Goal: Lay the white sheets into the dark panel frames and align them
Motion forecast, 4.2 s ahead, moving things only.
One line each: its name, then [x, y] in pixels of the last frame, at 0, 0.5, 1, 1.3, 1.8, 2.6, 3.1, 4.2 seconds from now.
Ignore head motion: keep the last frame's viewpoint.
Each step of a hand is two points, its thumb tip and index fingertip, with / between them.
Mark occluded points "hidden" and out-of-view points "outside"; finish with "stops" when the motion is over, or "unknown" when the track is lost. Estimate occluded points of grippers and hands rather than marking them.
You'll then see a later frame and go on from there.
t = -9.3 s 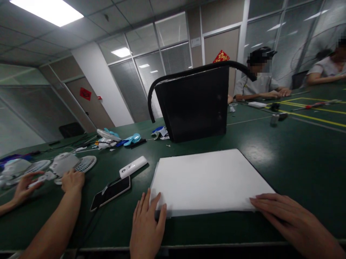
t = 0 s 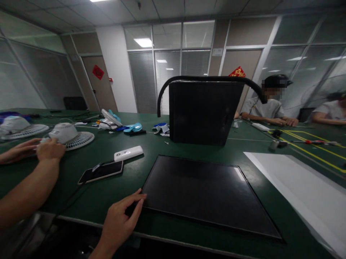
left hand: [143, 200]/[147, 198] [146, 204]/[147, 188] [146, 204]/[145, 184] [149, 205]/[150, 199] [149, 207]/[153, 199] stops

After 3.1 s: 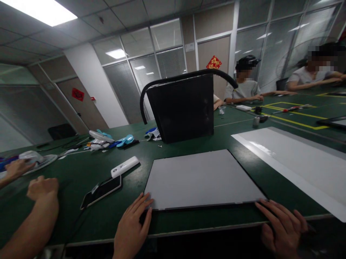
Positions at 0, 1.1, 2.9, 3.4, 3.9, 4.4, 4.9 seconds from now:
matte translucent white sheet: [295, 160] [295, 160] hidden hidden [207, 189] [197, 177] [195, 185]
left hand: [151, 210]/[154, 201] [151, 209]/[154, 201] [150, 209]/[154, 202] [151, 209]/[153, 201] [145, 207]/[140, 188] [150, 208]/[151, 196] [150, 210]/[152, 198]

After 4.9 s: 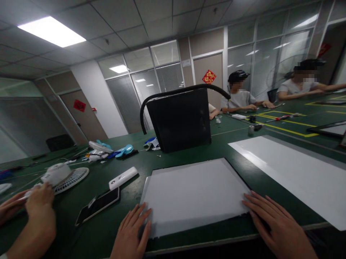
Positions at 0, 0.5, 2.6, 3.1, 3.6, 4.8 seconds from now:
matte translucent white sheet: [194, 196] [195, 191] [197, 189] [197, 189] [197, 189] hidden
glossy translucent sheet: [291, 170] [291, 170] [291, 170] [260, 176] [235, 180] [196, 191]
left hand: [149, 224]/[151, 210] [148, 221]/[149, 203] [150, 223]/[152, 214] [150, 223]/[152, 214] [145, 221]/[143, 203] [150, 224]/[154, 208]

